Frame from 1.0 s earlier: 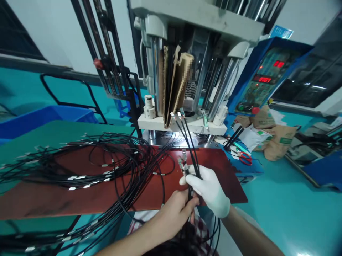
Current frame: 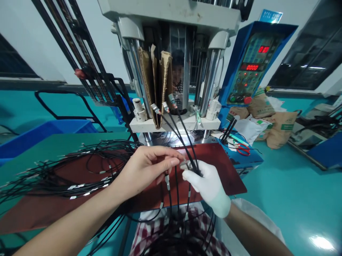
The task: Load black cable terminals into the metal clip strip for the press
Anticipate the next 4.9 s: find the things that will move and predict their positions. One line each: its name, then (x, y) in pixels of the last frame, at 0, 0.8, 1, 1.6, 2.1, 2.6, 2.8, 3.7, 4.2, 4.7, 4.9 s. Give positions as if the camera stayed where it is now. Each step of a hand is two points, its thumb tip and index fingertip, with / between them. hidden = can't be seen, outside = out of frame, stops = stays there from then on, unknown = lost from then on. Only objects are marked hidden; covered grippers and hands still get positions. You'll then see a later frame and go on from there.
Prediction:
bunch of black cables with bare metal terminals: (184, 183) (181, 177) (182, 175) (180, 175) (180, 175) (214, 177) (208, 176) (192, 174) (191, 176) (199, 178) (195, 172)
metal clip strip: hidden hidden hidden hidden hidden (185, 147) (184, 149) (180, 160) (179, 158) (179, 155) (181, 155)
left hand: (180, 161)/(183, 161) (173, 138)/(175, 142) (184, 148)/(183, 156) (181, 141)/(173, 144) (190, 136)/(183, 140) (180, 147)/(181, 148) (189, 150)/(190, 150) (189, 149)/(184, 158) (186, 152)/(182, 155) (186, 150)/(182, 154) (187, 150)/(184, 156)
right hand: (181, 171)/(181, 167) (185, 164)/(182, 160) (179, 167)/(184, 167) (195, 179)/(194, 193) (171, 169)/(167, 170) (207, 164)/(202, 160) (198, 167)/(198, 166) (178, 167)/(181, 174) (180, 164)/(181, 172) (189, 170)/(193, 176) (183, 158)/(183, 164)

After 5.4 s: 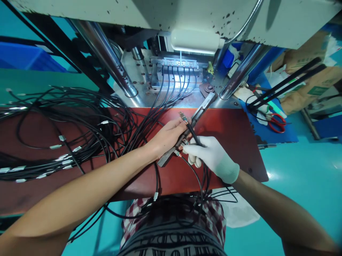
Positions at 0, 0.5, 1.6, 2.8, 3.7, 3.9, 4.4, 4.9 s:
bunch of black cables with bare metal terminals: (203, 169) (202, 169) (204, 168) (206, 163) stops
right hand: (182, 147)/(187, 155) (180, 149)/(185, 156) (188, 144)/(188, 152) (192, 134)/(194, 140) (190, 139)/(191, 138) (194, 139)/(194, 143) (190, 137)/(197, 151) (199, 128)/(200, 131)

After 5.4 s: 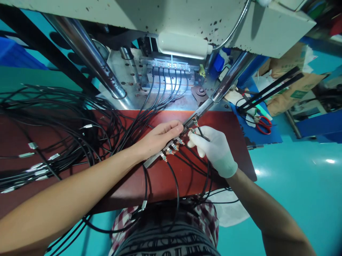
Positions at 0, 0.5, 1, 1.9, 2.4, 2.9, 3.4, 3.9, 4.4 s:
bunch of black cables with bare metal terminals: (197, 169) (196, 168) (195, 164) (196, 164) (196, 165) (190, 163) (203, 172) (202, 170) (198, 170)
metal clip strip: (180, 133) (181, 133) (180, 134) (180, 133) (181, 132) (182, 129) (181, 136) (179, 138) (183, 139)
left hand: (187, 127)/(181, 136) (189, 131)/(180, 138) (188, 128)/(179, 137) (187, 128)/(179, 137) (187, 130)/(179, 137) (186, 127)/(178, 136) (188, 132)/(183, 140) (189, 133)/(181, 141) (191, 136)/(181, 142)
right hand: (190, 134)/(189, 141) (187, 136)/(189, 146) (199, 129)/(197, 127) (196, 133)/(199, 142) (196, 132)/(199, 140) (172, 168)/(178, 177) (218, 130)/(210, 135) (198, 132)/(203, 146) (207, 127)/(203, 118)

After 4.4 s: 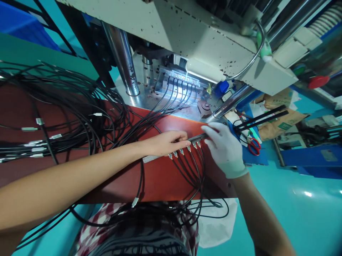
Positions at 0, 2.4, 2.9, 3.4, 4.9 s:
bunch of black cables with bare metal terminals: (193, 176) (198, 166) (198, 166) (198, 166) (207, 171)
metal clip strip: (181, 146) (183, 134) (183, 134) (183, 134) (191, 125)
metal clip strip: (183, 80) (169, 104) (168, 110) (175, 117) hidden
bunch of black cables with molded plugs: (155, 117) outside hidden hidden hidden
left hand: (193, 144)/(182, 147) outside (160, 116)/(163, 110) (159, 116)/(160, 111) (196, 132)/(191, 130)
right hand: (207, 138)/(205, 129) (173, 113)/(178, 116) (173, 109)/(171, 112) (260, 195)/(256, 188) (216, 186)/(199, 161)

